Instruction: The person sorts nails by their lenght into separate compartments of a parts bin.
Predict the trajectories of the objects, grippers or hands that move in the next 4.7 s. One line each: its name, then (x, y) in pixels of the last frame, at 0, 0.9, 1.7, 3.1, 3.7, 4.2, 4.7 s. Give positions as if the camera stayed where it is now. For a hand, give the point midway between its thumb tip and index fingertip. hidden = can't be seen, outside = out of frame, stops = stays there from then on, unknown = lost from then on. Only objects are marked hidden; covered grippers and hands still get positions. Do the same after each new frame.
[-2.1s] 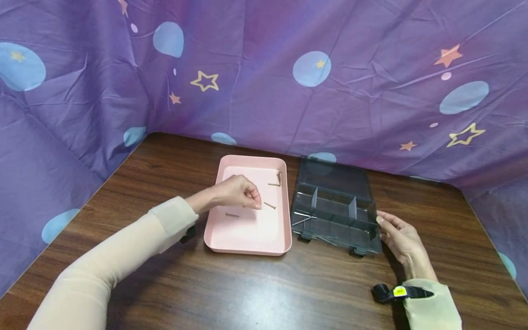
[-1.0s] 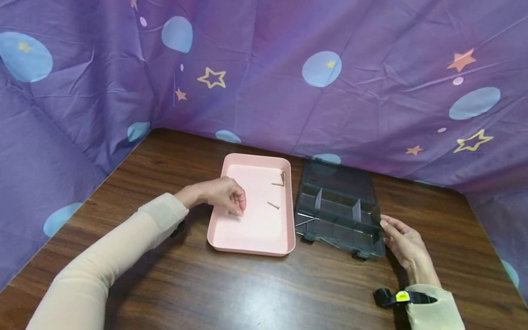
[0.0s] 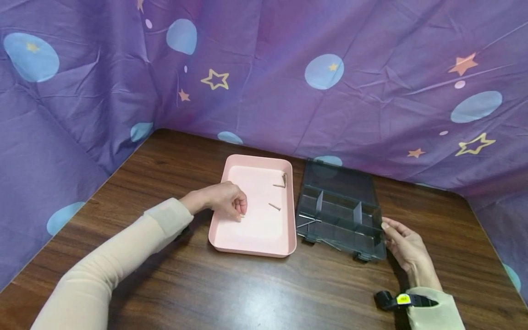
short brass nail: hidden hidden hidden (321, 191) (336, 201) (341, 204) hidden
left hand: (248, 215) (248, 214) (254, 208) (324, 190) (342, 199) (347, 204) (346, 207)

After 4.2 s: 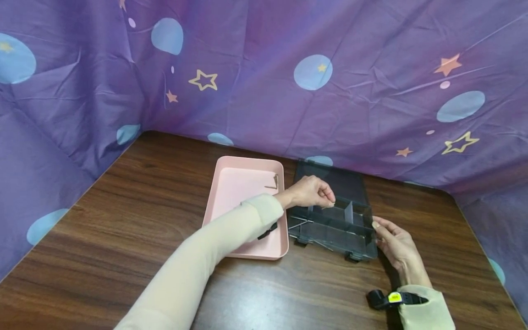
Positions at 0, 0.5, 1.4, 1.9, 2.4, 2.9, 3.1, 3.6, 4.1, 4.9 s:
left hand: (338, 204) (337, 207) (333, 201) (304, 193) (286, 198) (279, 203) stops

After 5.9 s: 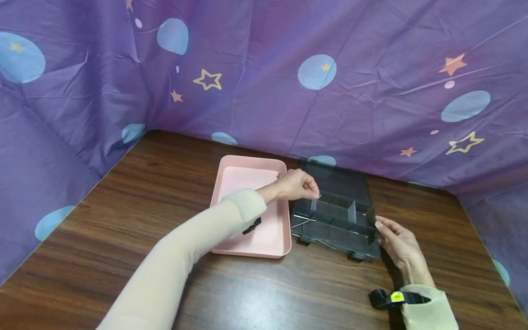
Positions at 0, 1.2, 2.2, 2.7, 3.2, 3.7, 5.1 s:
short brass nail: (275, 187) (275, 187) (275, 187) (275, 187) (275, 187) (275, 187) (330, 195)
left hand: (323, 196) (340, 203) (289, 176) (281, 180) (280, 185) (279, 186) (333, 194)

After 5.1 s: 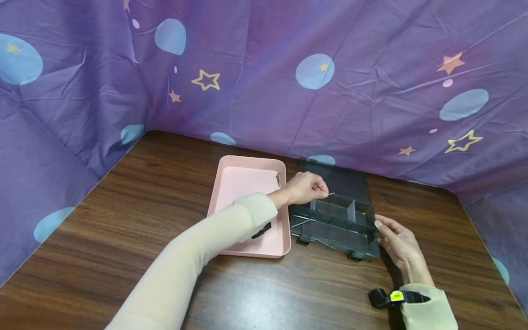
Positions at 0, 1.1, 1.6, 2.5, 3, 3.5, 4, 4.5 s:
left hand: (332, 194) (319, 187) (291, 174) (284, 178) (284, 178) (284, 179) (283, 181) (282, 185)

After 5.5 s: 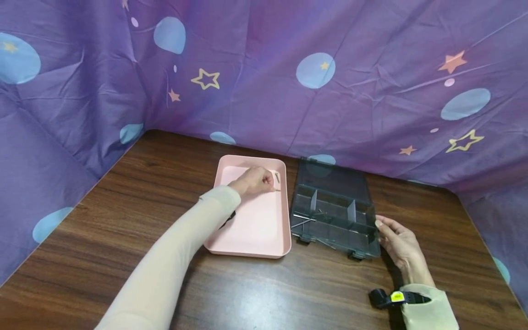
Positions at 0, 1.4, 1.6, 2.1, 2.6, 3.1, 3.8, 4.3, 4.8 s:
short brass nail: (276, 190) (327, 191) (333, 196) hidden hidden hidden hidden hidden hidden
left hand: (279, 189) (327, 192) (333, 196) (336, 204) (323, 192) (299, 175) (283, 173) stops

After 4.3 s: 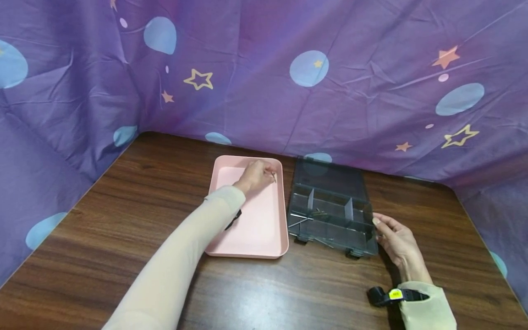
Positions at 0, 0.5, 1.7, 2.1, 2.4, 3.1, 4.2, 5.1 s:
short brass nail: (274, 177) (274, 177) (270, 186) (268, 186) (272, 180) (318, 185) (336, 201) hidden
left hand: (282, 173) (281, 175) (276, 183) (275, 184) (278, 179) (320, 185) (339, 200) (315, 168)

